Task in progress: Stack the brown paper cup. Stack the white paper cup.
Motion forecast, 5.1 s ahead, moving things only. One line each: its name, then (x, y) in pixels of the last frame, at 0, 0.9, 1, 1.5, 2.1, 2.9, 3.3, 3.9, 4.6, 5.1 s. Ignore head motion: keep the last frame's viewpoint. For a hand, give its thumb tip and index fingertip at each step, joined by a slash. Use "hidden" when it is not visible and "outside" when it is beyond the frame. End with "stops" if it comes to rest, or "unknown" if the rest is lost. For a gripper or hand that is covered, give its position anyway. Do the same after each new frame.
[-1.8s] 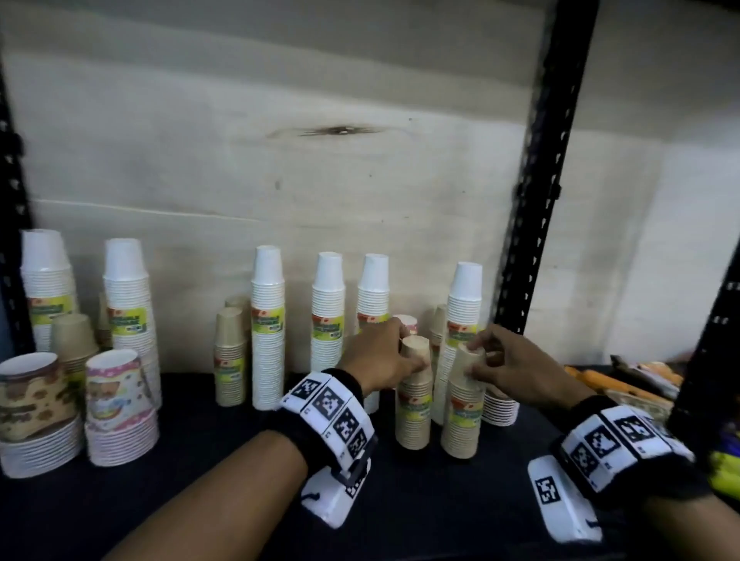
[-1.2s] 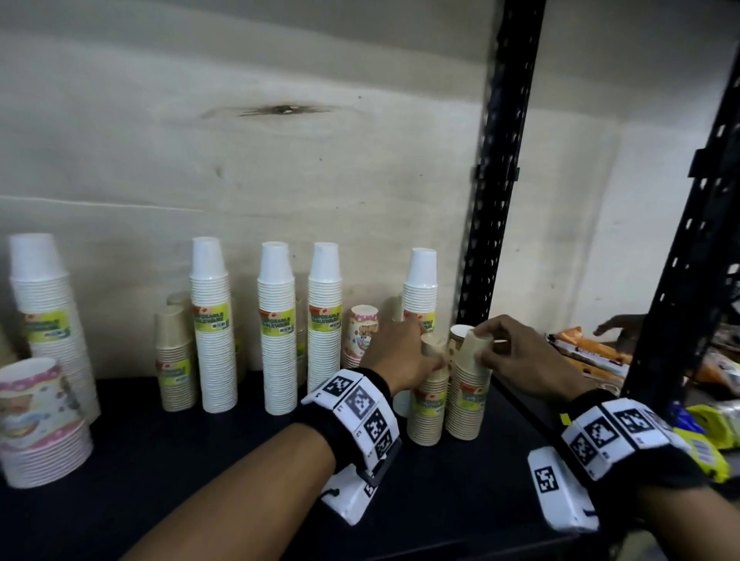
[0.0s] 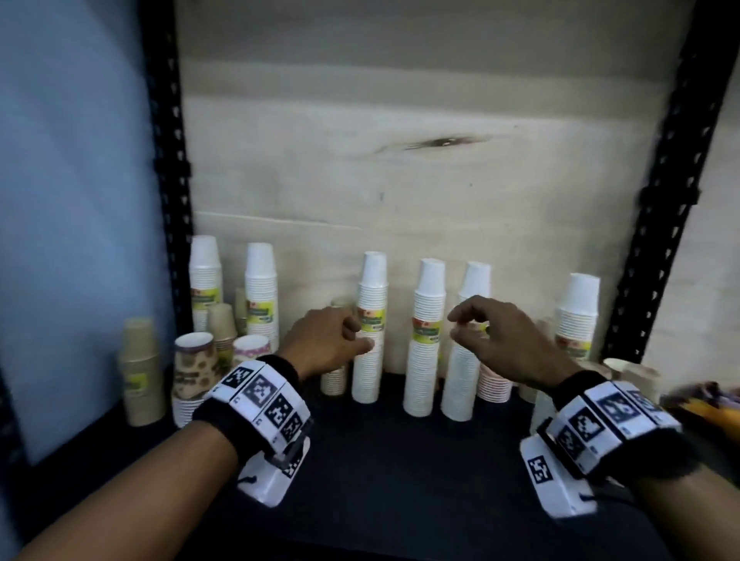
brown cookie-print cup stack: (194, 377) (197, 380) (198, 381) (223, 381) (384, 393) (412, 397) stops
pink patterned cup stack: (251, 356) (248, 379) (248, 380) (273, 382) (435, 399) (454, 398) stops
stack of brown paper cups: (141, 372) (141, 372) (141, 372) (141, 372) (141, 372) (141, 372) (141, 372) (145, 373) (142, 375) (243, 383)
stack of brown paper cups: (222, 338) (222, 338) (222, 338) (222, 338) (222, 338) (222, 338) (222, 338) (222, 338) (210, 353) (289, 379)
left hand: (374, 342)/(362, 328) (213, 346)/(201, 331) (214, 348)/(203, 333) (242, 350)/(224, 330) (407, 367)/(384, 335) (403, 370)/(384, 336) (285, 347)/(270, 332) (160, 341)/(152, 311) (150, 360)/(140, 321) (253, 368)/(246, 332)
right hand: (452, 333)/(449, 322) (243, 354)/(252, 330) (238, 359)/(249, 336) (264, 363)/(277, 342) (427, 375)/(436, 356) (447, 364)/(452, 347) (340, 347)/(346, 336) (206, 340)/(219, 295) (205, 343)/(211, 319) (287, 357)/(299, 333)

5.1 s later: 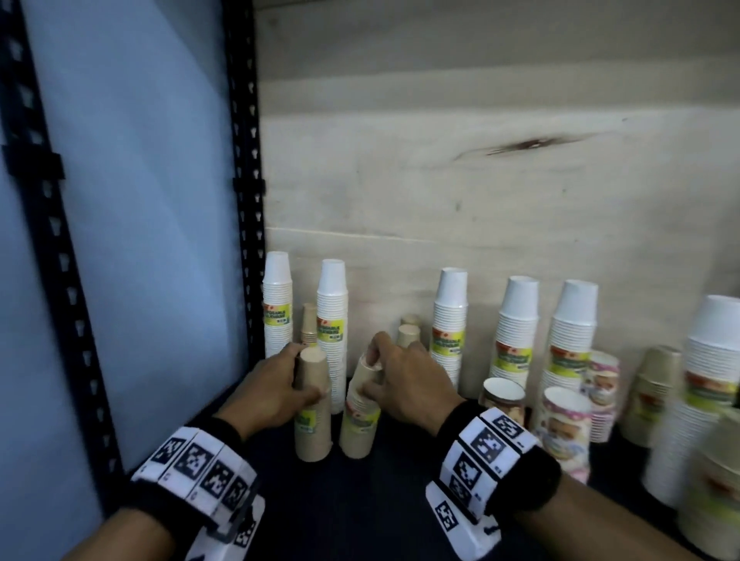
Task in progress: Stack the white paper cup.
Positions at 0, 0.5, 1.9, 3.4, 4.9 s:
stack of brown paper cups: (312, 405) (409, 424) (410, 428) (412, 417) (412, 417)
stack of brown paper cups: (362, 407) (458, 440) (460, 441) (463, 417) (463, 417)
tall stack of white cups: (277, 316) (277, 316) (277, 316) (274, 315) (353, 310)
tall stack of white cups: (332, 335) (332, 335) (332, 335) (325, 327) (375, 306)
left hand: (323, 391)/(316, 352) (422, 408)/(413, 364) (426, 428)/(411, 370) (283, 266)/(282, 253) (365, 267)/(358, 248)
right hand: (359, 382)/(371, 357) (446, 404)/(457, 374) (455, 409)/(462, 380) (318, 270)/(325, 260) (375, 262)/(384, 255)

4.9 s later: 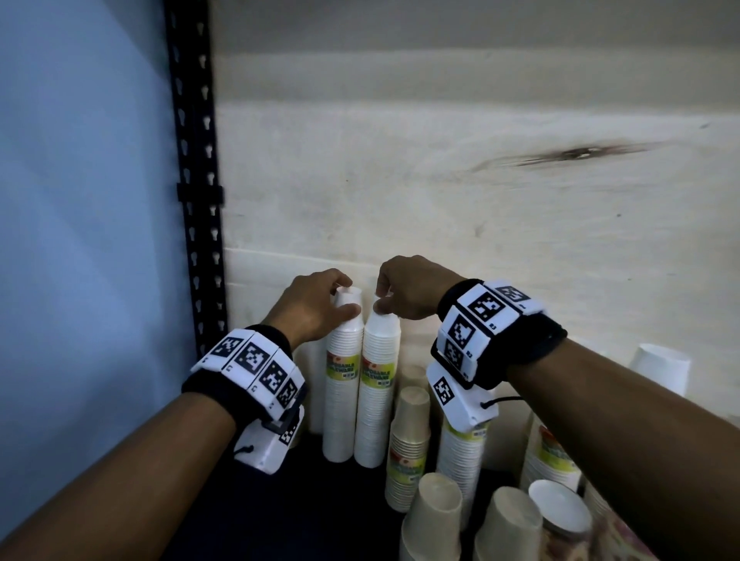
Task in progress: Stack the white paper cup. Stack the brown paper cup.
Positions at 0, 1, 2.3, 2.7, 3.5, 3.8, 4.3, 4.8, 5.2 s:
tall stack of white cups: (342, 375) (341, 377) (368, 380) stops
tall stack of white cups: (377, 382) (374, 384) (443, 392) stops
tall stack of white cups: (552, 451) (552, 451) (552, 451) (552, 451) (552, 451) (552, 451) (562, 443) (558, 431) (556, 391)
tall stack of white cups: (647, 399) (647, 399) (647, 399) (647, 399) (647, 399) (647, 399) (648, 462) (644, 451) (650, 421)
left hand: (358, 308)/(349, 280) (352, 315)/(344, 279) (344, 321)/(327, 270) (441, 305)/(423, 283) (532, 365)/(525, 321) (592, 381)/(584, 312) (605, 381)/(575, 331) (583, 354)/(557, 315) (577, 298)/(541, 261)
right hand: (372, 304)/(383, 292) (377, 303)/(382, 292) (393, 321)/(401, 304) (502, 314)/(513, 301) (599, 336)/(608, 368) (606, 337)/(622, 375) (622, 384)/(620, 337) (618, 389)/(626, 332) (618, 350)/(634, 300)

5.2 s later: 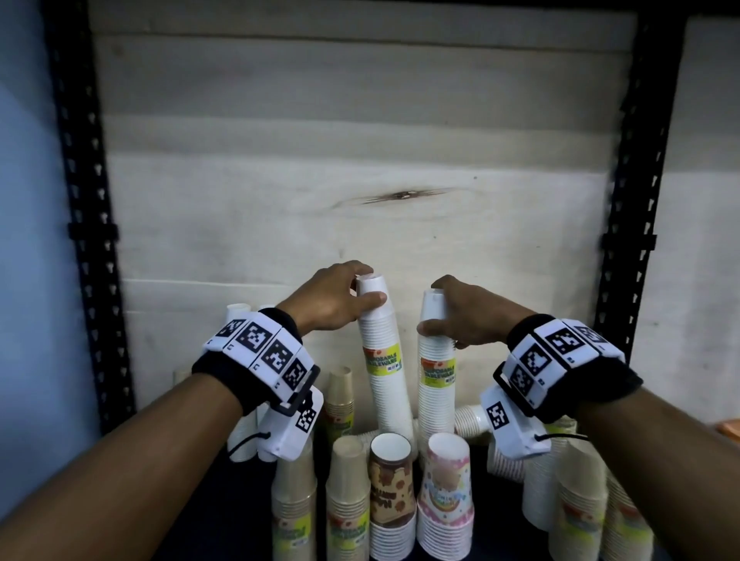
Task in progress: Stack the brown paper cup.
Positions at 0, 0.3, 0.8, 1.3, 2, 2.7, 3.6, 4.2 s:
tall stack of white cups: (383, 363) (368, 348) (326, 338) (259, 344) (214, 391) (218, 398) stops
tall stack of white cups: (437, 374) (426, 360) (387, 340) (320, 336) (249, 381) (253, 394) stops
left hand: (384, 296)/(371, 273) (369, 276)/(357, 251) (325, 262)/(316, 236) (260, 261)/(252, 230) (220, 325)/(217, 300) (225, 336)/(224, 310) (234, 329)/(227, 303) (313, 453)/(310, 420)
right hand: (415, 328)/(433, 295) (407, 306)/(424, 276) (371, 284)/(392, 253) (306, 273)/(330, 246) (234, 327)/(268, 301) (236, 346)/(267, 318) (275, 359)/(303, 334) (321, 445)/(340, 444)

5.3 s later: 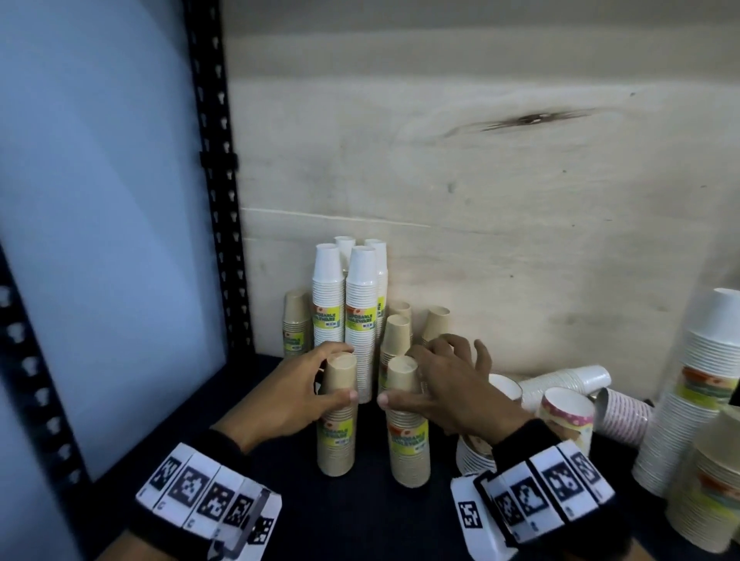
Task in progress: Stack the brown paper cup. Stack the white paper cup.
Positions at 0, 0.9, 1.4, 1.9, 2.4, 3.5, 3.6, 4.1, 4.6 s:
brown cookie-print cup stack: (486, 430) (486, 430) (486, 430) (486, 430) (497, 431) (326, 445) (329, 447) (409, 435) (409, 435)
pink patterned cup stack: (564, 430) (564, 430) (564, 430) (564, 430) (574, 451) (387, 445) (393, 445) (436, 443) (436, 443)
stack of brown paper cups: (338, 414) (272, 390) (279, 379) stops
stack of brown paper cups: (407, 422) (324, 393) (339, 374) stops
left hand: (360, 393)/(358, 346) (284, 373)/(278, 333) (306, 338)/(293, 309) (516, 410)/(492, 356) (513, 412)/(495, 365) (336, 430)/(322, 371) (340, 423)/(324, 362) (503, 386)/(484, 346) (561, 400)/(538, 363)
right hand: (379, 398)/(404, 363) (301, 368)/(340, 345) (373, 366)/(391, 346) (544, 404)/(557, 376) (544, 428)/(556, 401) (371, 421)/(381, 391) (374, 423)/(381, 387) (557, 406)/(554, 377) (733, 344)/outside

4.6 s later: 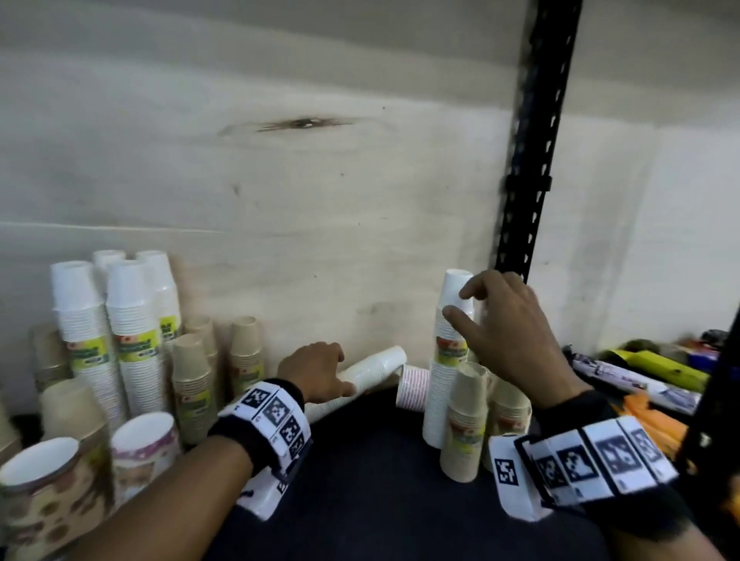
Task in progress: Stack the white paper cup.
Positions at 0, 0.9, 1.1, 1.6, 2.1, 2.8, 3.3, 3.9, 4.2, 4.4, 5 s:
tall stack of white cups: (347, 384) (332, 346) (311, 349) (291, 359) (269, 355) (258, 357) (256, 356) (255, 355) (280, 339) (290, 331) (292, 332)
stack of brown paper cups: (355, 378) (355, 378) (355, 378) (355, 378) (355, 378) (354, 385) (341, 390) (346, 367) (348, 363) stops
left hand: (357, 387)/(342, 356) (342, 369)/(328, 332) (324, 357)/(308, 323) (314, 344)/(283, 316) (282, 330)/(257, 291) (269, 301)/(269, 261) (264, 300)/(266, 262) (265, 302)/(266, 263) (283, 289)/(289, 250) (292, 283)/(298, 248) (298, 284)/(299, 248)
right hand: (447, 315)/(461, 298) (433, 298)/(447, 261) (425, 301)/(439, 269) (408, 306)/(418, 270) (347, 361)/(356, 334) (358, 374)/(357, 362) (353, 397)/(351, 372) (339, 340)/(324, 326) (340, 337)/(339, 312) (346, 334)/(337, 311) (343, 333)/(346, 307)

